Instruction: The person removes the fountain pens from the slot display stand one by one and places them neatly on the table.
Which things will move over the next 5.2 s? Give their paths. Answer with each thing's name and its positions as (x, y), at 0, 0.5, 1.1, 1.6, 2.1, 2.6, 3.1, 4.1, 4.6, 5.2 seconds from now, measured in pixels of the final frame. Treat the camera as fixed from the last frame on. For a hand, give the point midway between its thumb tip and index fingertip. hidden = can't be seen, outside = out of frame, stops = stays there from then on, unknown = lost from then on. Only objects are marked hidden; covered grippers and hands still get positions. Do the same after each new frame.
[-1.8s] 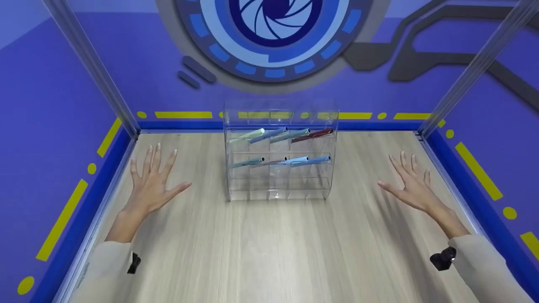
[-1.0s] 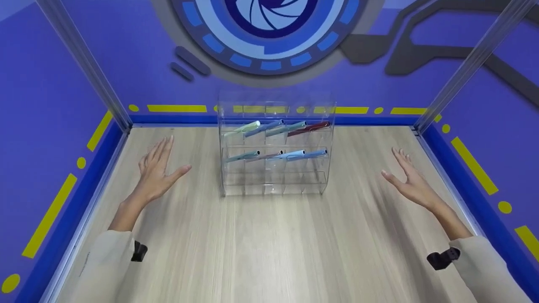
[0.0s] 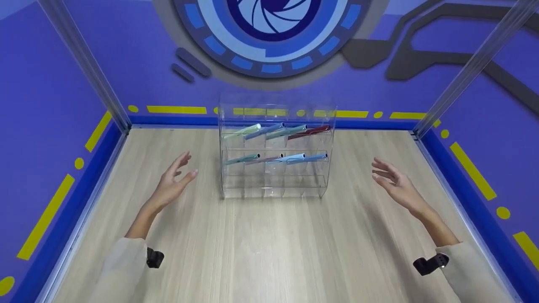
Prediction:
left hand: (196, 166) (211, 173) (223, 174) (225, 170) stops
right hand: (376, 171) (369, 174) (350, 177) (336, 177) (328, 171) (326, 164) (320, 161) (313, 161) (315, 160) (324, 157)

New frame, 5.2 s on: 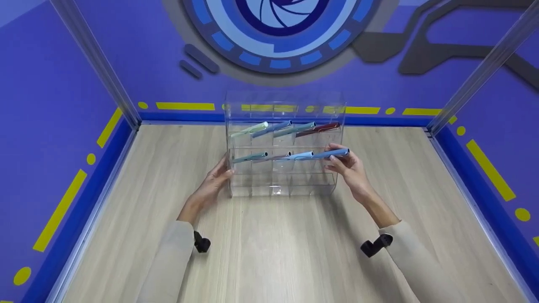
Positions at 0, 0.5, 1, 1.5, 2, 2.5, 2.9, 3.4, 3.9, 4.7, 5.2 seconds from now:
steel blue fountain pen: (328, 154) (336, 153) (343, 157) (353, 165) (359, 174) (358, 179) (355, 186) (350, 198) (347, 204) stops
right hand: (333, 155) (342, 152) (351, 154) (358, 158) (361, 163) (360, 168) (357, 175) (353, 185) (349, 192) stops

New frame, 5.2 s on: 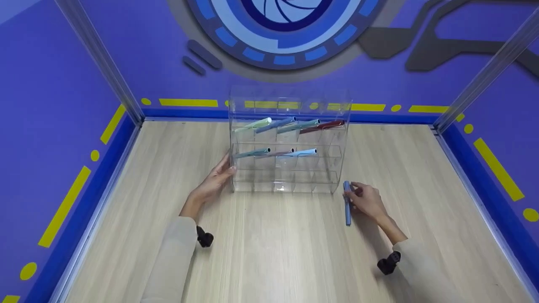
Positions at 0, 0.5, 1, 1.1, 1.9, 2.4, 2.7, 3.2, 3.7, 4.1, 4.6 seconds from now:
light blue fountain pen: (301, 153) (301, 153) (301, 153) (301, 153) (301, 153) (300, 154) (301, 153) (305, 154) (315, 153) (328, 154) (341, 162)
right hand: (351, 190) (351, 182) (330, 169) (328, 166) (309, 155) (306, 156) (307, 156) (314, 157) (327, 153) (346, 148) (352, 154)

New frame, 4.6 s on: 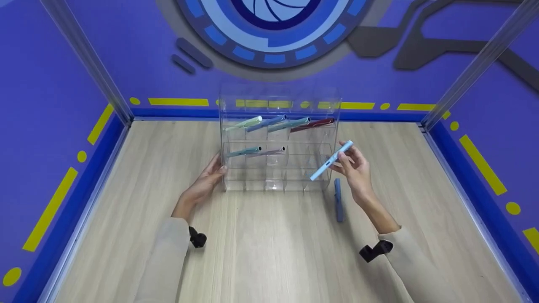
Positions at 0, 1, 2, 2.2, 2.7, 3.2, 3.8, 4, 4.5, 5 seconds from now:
light blue fountain pen: (332, 160) (350, 179) (354, 193) (354, 194) (351, 200) stops
right hand: (342, 152) (352, 167) (357, 184) (357, 186) (353, 190) (350, 193) (350, 192) (351, 192) (354, 190) (350, 182)

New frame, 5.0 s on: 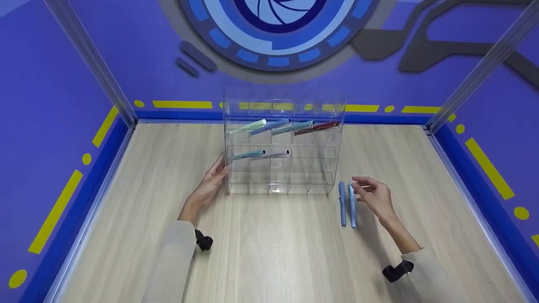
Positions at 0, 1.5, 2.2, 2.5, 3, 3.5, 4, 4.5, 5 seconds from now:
pale pink fountain pen: (274, 155) (274, 155) (274, 154) (276, 154) (280, 154) (289, 153) (303, 150) (315, 154) (325, 161)
right hand: (355, 185) (295, 162) (278, 156) (277, 157) (286, 156) (299, 153) (312, 150) (323, 148) (332, 151)

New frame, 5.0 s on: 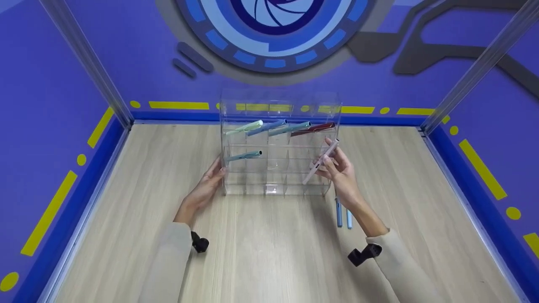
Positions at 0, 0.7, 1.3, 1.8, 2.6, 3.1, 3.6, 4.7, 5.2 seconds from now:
pale pink fountain pen: (321, 162) (339, 173) (356, 177) (364, 184) (362, 204) stops
right hand: (328, 152) (347, 160) (361, 167) (367, 176) (363, 196) (359, 198) (360, 197) (332, 186) (297, 180)

